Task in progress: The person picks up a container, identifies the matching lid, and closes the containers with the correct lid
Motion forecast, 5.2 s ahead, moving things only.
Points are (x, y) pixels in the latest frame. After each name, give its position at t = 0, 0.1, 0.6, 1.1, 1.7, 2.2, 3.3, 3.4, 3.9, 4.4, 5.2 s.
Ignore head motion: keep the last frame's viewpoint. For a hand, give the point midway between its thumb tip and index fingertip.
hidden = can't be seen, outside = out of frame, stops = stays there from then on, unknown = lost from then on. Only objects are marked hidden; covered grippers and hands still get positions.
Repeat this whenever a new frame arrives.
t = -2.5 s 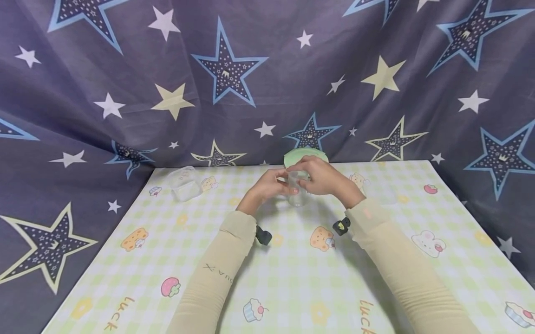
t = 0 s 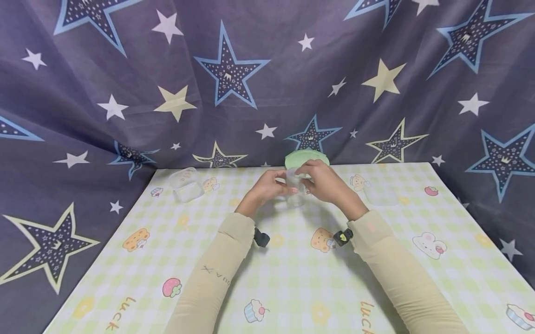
small clear jar with round lid: (293, 188) (293, 187) (282, 181) (274, 172) (273, 166) stops
left hand: (289, 185) (289, 183) (278, 179) (269, 168) (268, 162) (267, 162) (248, 168) (241, 169) (211, 170) (176, 174) (173, 184)
right hand: (291, 177) (291, 177) (282, 173) (273, 164) (271, 158) stops

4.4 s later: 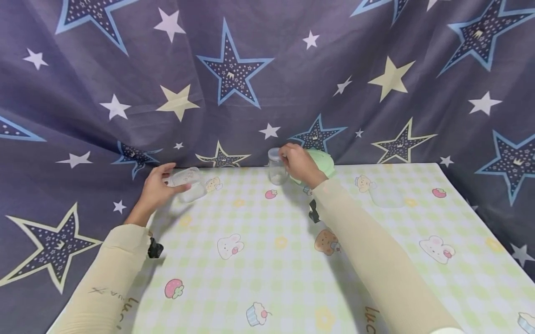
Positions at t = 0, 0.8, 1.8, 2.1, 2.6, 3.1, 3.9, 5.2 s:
clear square plastic container: (190, 186) (189, 185) (200, 184) (215, 184) (234, 189) (258, 199) (287, 205) (304, 208)
left hand: (178, 174) (176, 184) (191, 184) (205, 184) (223, 186) (245, 195) (274, 203) (290, 210)
right hand: (275, 157) (275, 158) (276, 158) (276, 158) (274, 157) (274, 157) (283, 159) (363, 167)

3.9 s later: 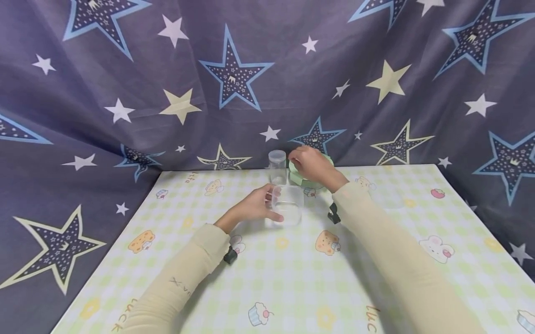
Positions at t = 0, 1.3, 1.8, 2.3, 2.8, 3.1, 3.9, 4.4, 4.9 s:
clear square plastic container: (288, 205) (305, 208) stops
translucent square plastic lid: (387, 196) (387, 196) (387, 196) (387, 196) (387, 196) (386, 194) (376, 172) (357, 165) (343, 167)
left hand: (275, 204) (291, 211) (291, 211) (291, 211) (291, 210) (291, 211) (291, 209) (290, 210) (282, 198)
right hand: (284, 160) (362, 168) (388, 180) (391, 192) (389, 192) (389, 191) (380, 167) (363, 160) (348, 160)

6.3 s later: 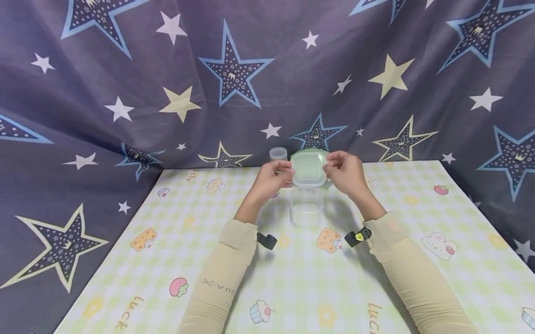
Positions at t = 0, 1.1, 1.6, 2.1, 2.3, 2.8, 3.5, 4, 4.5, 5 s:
translucent square plastic lid: (308, 170) (306, 169) (311, 165) (312, 174) (312, 174) (310, 175) (310, 172) (310, 175) (308, 180) (305, 186)
right hand: (318, 163) (312, 163) (322, 158) (318, 167) (317, 172) (317, 176) (317, 171) (318, 171) (317, 174) (312, 177)

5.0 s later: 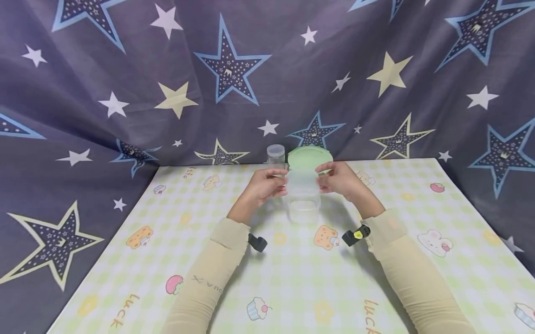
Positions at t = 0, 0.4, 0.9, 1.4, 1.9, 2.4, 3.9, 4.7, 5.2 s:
clear square plastic container: (303, 206) (303, 206) (303, 206) (303, 206) (303, 206) (303, 206) (304, 205) (304, 205) (316, 204)
translucent square plastic lid: (303, 184) (303, 189) (303, 194) (303, 195) (303, 195) (303, 195) (304, 196) (304, 195) (316, 194)
left hand: (281, 177) (282, 183) (282, 191) (284, 191) (283, 191) (283, 192) (287, 207) (290, 208) (300, 207)
right hand: (309, 175) (308, 183) (307, 192) (308, 195) (308, 195) (308, 196) (307, 206) (306, 209) (317, 207)

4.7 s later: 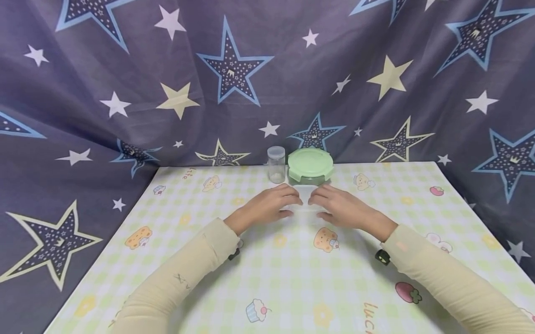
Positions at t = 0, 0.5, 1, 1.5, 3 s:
clear square plastic container: (304, 206) (317, 205) (334, 203) (355, 197) (361, 176)
translucent square plastic lid: (304, 196) (317, 195) (334, 194) (356, 189) (362, 167)
left hand: (290, 209) (301, 208) (319, 207) (339, 202) (347, 177)
right hand: (306, 210) (317, 209) (334, 207) (353, 201) (361, 177)

